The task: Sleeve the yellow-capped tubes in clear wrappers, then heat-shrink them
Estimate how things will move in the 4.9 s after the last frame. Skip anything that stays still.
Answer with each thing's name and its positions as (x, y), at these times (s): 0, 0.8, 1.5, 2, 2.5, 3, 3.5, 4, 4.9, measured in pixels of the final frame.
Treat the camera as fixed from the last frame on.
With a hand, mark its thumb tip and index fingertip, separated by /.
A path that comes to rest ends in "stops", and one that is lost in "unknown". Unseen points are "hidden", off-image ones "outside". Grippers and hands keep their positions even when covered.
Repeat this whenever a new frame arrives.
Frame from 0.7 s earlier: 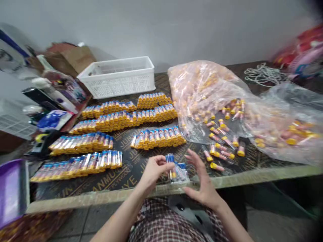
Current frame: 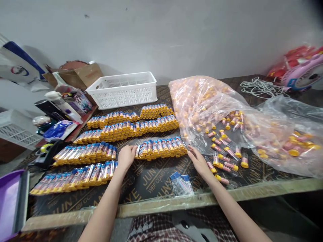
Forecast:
stack of sleeved tubes: (161, 148) (154, 147) (144, 146) stops
yellow-capped tube: (211, 167) (211, 167) (211, 167) (213, 168) (207, 168) (198, 177) (197, 177) (195, 180) (191, 197)
clear wrapper with blue band: hidden hidden hidden hidden (177, 177) (181, 177) (180, 173) (178, 171) (190, 192)
right hand: (189, 152)/(187, 146) (171, 153)/(176, 143) (177, 153)/(181, 141) (212, 171)/(208, 162) (211, 174)/(207, 165) (202, 183)/(197, 175) (203, 185)/(198, 176) (201, 192)/(198, 181) (196, 210)/(190, 177)

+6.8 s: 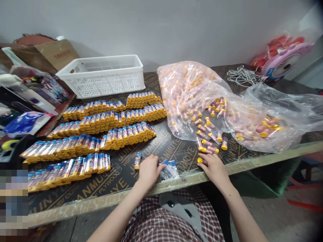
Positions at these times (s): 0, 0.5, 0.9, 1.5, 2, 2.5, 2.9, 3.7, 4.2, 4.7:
yellow-capped tube: (202, 161) (195, 160) (184, 162) (171, 167) (176, 178) (177, 178) (160, 166) (139, 160) stops
yellow-capped tube: (199, 143) (199, 143) (199, 143) (199, 143) (199, 143) (199, 143) (199, 143) (201, 145) (200, 149) (184, 160)
clear wrapper with blue band: hidden (165, 164) (166, 158) (165, 160) (175, 174) (176, 175) (160, 163) (139, 158) stops
left hand: (162, 163)/(157, 163) (162, 164)/(162, 166) (165, 156)/(162, 156) (162, 154)/(162, 158) (179, 173)/(179, 174) (180, 174)/(180, 174) (163, 162)/(159, 162) (142, 154)/(130, 151) (164, 164)/(163, 165) (162, 164)/(161, 166)
right hand: (199, 160)/(197, 154) (193, 163)/(191, 158) (189, 171)/(187, 163) (181, 178)/(175, 169) (181, 187)/(180, 161) (181, 189)/(181, 161) (173, 183)/(178, 155) (203, 150)/(204, 145) (200, 150)/(198, 144) (189, 165)/(187, 158)

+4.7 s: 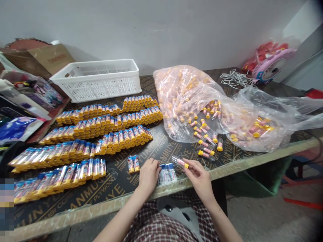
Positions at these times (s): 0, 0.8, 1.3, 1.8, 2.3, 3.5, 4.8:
yellow-capped tube: (181, 163) (178, 167) (169, 173) (173, 184) (173, 184) (122, 165) (122, 165)
yellow-capped tube: (205, 155) (205, 155) (205, 155) (205, 155) (205, 155) (203, 155) (179, 164)
clear wrapper with blue band: (162, 169) (162, 161) (166, 168) (172, 180) (172, 180) (122, 164) (122, 164)
left hand: (159, 167)/(158, 170) (157, 156)/(156, 161) (166, 162)/(166, 158) (176, 177)/(176, 175) (175, 176)/(176, 176) (152, 158)/(150, 159) (160, 157)/(158, 159)
right hand: (185, 168)/(183, 161) (185, 177)/(183, 169) (178, 181)/(173, 168) (179, 195)/(175, 166) (179, 195)/(177, 165) (199, 155)/(201, 151) (185, 173)/(183, 165)

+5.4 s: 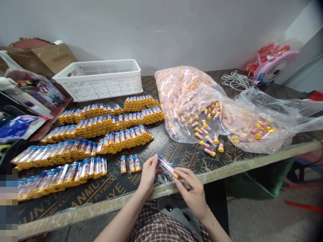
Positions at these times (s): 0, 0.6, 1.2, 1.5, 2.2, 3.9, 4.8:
yellow-capped tube: (170, 169) (175, 180) (175, 181) (155, 170) hidden hidden hidden
yellow-capped tube: (209, 152) (209, 152) (209, 152) (209, 152) (209, 152) (208, 166) (182, 172)
clear wrapper with blue band: (164, 163) (174, 176) (174, 177) (155, 167) hidden hidden hidden
left hand: (160, 156)/(162, 159) (178, 175)/(179, 175) (177, 176)/(179, 174) (159, 164)/(157, 167) (120, 159)/(117, 156) (167, 172)/(162, 173) (159, 156)/(157, 159)
right hand: (178, 179)/(173, 170) (180, 192)/(175, 163) (179, 192)/(177, 163) (171, 185)/(176, 158) (132, 188)/(127, 171) (202, 168)/(200, 165) (185, 181)/(183, 170)

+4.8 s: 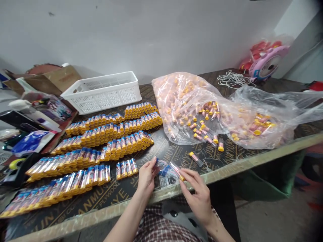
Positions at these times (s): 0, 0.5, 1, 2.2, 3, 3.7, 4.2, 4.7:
yellow-capped tube: (177, 171) (175, 169) (168, 173) (173, 183) (137, 164) stops
yellow-capped tube: (195, 158) (195, 158) (195, 158) (195, 158) (195, 158) (191, 157) (186, 166) (180, 167)
clear wrapper with blue band: (163, 165) (165, 166) (164, 169) (172, 179) (137, 163) stops
clear wrapper with blue band: hidden hidden hidden hidden hidden (162, 172) (166, 167) (164, 164)
left hand: (157, 158)/(156, 162) (159, 161)/(158, 165) (159, 161)/(159, 164) (175, 175)/(174, 177) (166, 172)/(160, 173) (162, 170)/(162, 170) (167, 169)/(168, 172) (163, 163)/(162, 162)
right hand: (184, 181)/(179, 170) (184, 181)/(179, 170) (178, 185)/(171, 174) (180, 196)/(176, 167) (193, 162)/(194, 154) (193, 160)/(188, 146) (189, 170)/(185, 164) (187, 175)/(183, 166)

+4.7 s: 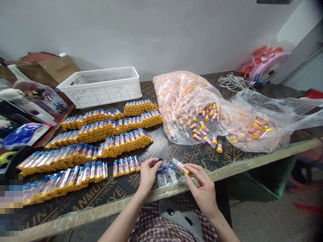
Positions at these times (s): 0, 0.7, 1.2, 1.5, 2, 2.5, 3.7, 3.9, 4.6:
yellow-capped tube: (181, 167) (175, 172) (177, 168) (170, 170) (173, 179) (175, 182) (141, 161) stops
handful of yellow-capped tubes: hidden hidden hidden hidden hidden (203, 139) (203, 133) (201, 134) (189, 155)
clear wrapper with blue band: (164, 163) (162, 161) (161, 160) (162, 164) (172, 175) (174, 179) (141, 160) stops
left hand: (163, 162)/(161, 161) (158, 158)/(157, 162) (156, 159)/(155, 162) (155, 158)/(156, 164) (174, 172)/(174, 174) (177, 176)/(176, 176) (154, 160)/(153, 160) (164, 166)/(163, 168) (164, 168)/(164, 169)
right hand: (188, 175)/(184, 167) (182, 182)/(177, 172) (184, 178)/(180, 168) (178, 181)/(173, 172) (180, 188)/(179, 162) (180, 193)/(177, 165) (202, 132)/(209, 126) (196, 130)/(203, 127) (186, 164)/(184, 152)

